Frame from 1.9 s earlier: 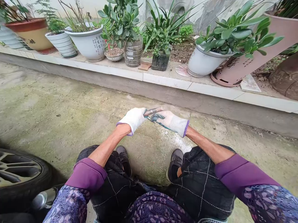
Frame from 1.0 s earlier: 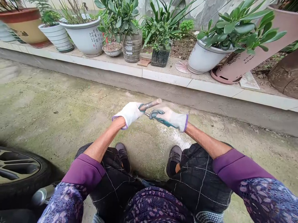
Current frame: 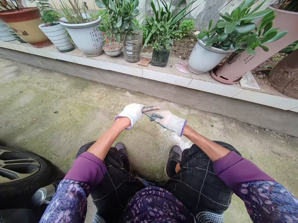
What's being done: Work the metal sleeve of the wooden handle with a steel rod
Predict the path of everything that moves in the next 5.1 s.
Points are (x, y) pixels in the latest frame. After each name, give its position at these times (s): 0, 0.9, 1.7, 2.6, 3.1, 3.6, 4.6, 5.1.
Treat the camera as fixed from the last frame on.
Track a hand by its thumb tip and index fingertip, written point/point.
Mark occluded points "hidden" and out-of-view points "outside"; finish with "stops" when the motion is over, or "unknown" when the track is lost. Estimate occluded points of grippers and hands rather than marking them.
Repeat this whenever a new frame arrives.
wooden handle with metal sleeve: (140, 111) (140, 107) (146, 107) (151, 105) (150, 109) (147, 110) (150, 110) (141, 105)
left hand: (142, 113)/(142, 114) (142, 108)/(141, 110) (148, 110)/(147, 111) (150, 107)/(150, 107) (152, 110)/(152, 110) (148, 111)/(149, 111) (151, 112)/(151, 112) (142, 105)/(142, 106)
right hand: (154, 119)/(151, 122) (155, 118)/(153, 122) (158, 112)/(156, 115) (166, 114)/(164, 117) (165, 107)/(163, 108) (162, 116)/(162, 119) (168, 109)/(165, 111) (154, 116)/(152, 119)

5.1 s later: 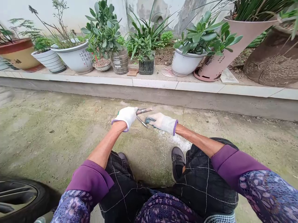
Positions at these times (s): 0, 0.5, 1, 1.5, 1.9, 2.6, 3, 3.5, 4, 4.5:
wooden handle with metal sleeve: (135, 113) (142, 117) (136, 116) (141, 111) (140, 118) (134, 115) (144, 116) (138, 119) (141, 111) (146, 120)
thin steel rod: (141, 121) (145, 123) (144, 121) (146, 121) (148, 122) (144, 119) (148, 122) (148, 115) (151, 118) (151, 117)
left hand: (136, 112)/(136, 113) (144, 118)/(144, 118) (139, 115)/(139, 115) (143, 112)/(142, 113) (142, 119)/(143, 118) (135, 115)/(136, 116) (148, 117)/(147, 117) (140, 120)/(141, 121) (140, 112)/(140, 112) (147, 121)/(146, 121)
right hand: (148, 121)/(146, 124) (156, 112)/(153, 113) (153, 120)/(152, 123) (154, 113)/(153, 115) (155, 116)/(155, 119) (148, 123)/(148, 127) (157, 112)/(154, 114) (154, 121)/(155, 124) (150, 117)/(148, 120) (159, 112)/(157, 114)

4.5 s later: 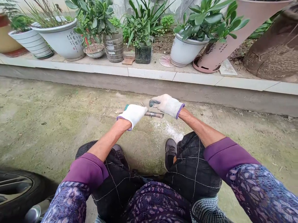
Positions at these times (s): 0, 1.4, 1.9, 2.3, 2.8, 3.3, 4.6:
wooden handle with metal sleeve: (141, 113) (139, 103) (144, 108) (136, 107) (139, 112) (134, 111) (138, 114)
thin steel rod: (146, 110) (145, 111) (149, 108) (149, 111) (149, 111) (151, 112) (152, 110)
left hand: (141, 113)/(141, 114) (141, 104)/(140, 104) (150, 108)/(153, 113) (139, 110)/(138, 109) (140, 114)/(139, 112) (134, 111)/(135, 111) (139, 115)/(140, 115)

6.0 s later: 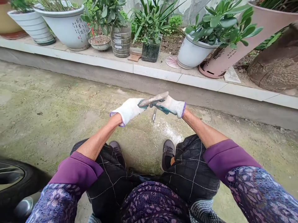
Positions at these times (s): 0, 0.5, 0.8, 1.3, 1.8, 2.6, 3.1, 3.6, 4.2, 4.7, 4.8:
wooden handle with metal sleeve: (144, 103) (142, 94) (146, 88) (165, 92) (161, 91) (168, 98) (165, 98) (161, 97) (172, 96) (165, 125) (165, 114)
thin steel rod: (155, 113) (157, 112) (159, 114) (163, 114) (158, 114) (161, 116) (160, 117) (163, 118) (165, 120) (164, 128) (165, 125)
left hand: (146, 109)/(146, 108) (147, 91)/(146, 88) (152, 86)/(149, 84) (158, 85)/(159, 82) (159, 87)/(159, 90) (168, 92)/(165, 93) (166, 92)/(159, 97) (163, 92)/(157, 97) (164, 100)/(161, 100) (153, 123)/(153, 125) (155, 119)/(154, 120)
right hand: (154, 105)/(151, 107) (155, 101)/(152, 97) (151, 104)/(151, 95) (169, 106)/(170, 105) (170, 99)/(168, 94) (171, 101)/(163, 110) (167, 101)/(162, 108) (163, 104)/(163, 104) (168, 102)/(165, 102) unknown

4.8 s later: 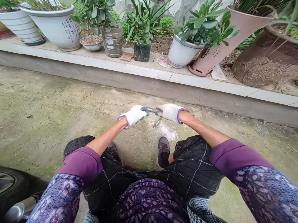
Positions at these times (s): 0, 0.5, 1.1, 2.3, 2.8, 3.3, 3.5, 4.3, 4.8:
wooden handle with metal sleeve: (157, 111) (159, 110) (160, 104) (156, 102) (158, 120) (158, 104) (155, 103) (160, 108) (156, 109)
left hand: (148, 116)/(147, 117) (146, 111)/(148, 112) (149, 112)/(150, 113) (149, 110)/(151, 109) (142, 117)/(145, 117) (147, 111)/(148, 111) (146, 111)/(149, 110) (149, 114)/(148, 115) (143, 110)/(145, 110)
right hand: (156, 116)/(160, 115) (156, 112)/(155, 114) (157, 107)/(159, 105) (154, 106)/(155, 107) (159, 126)/(159, 125) (156, 108)/(157, 107) (154, 108)/(153, 108) (158, 112)/(158, 110) (153, 113)/(150, 113)

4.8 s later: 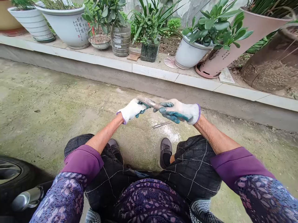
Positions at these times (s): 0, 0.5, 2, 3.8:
left hand: (148, 109)/(149, 109) (150, 114)/(149, 115) (150, 111)/(152, 111) (148, 113)/(147, 115)

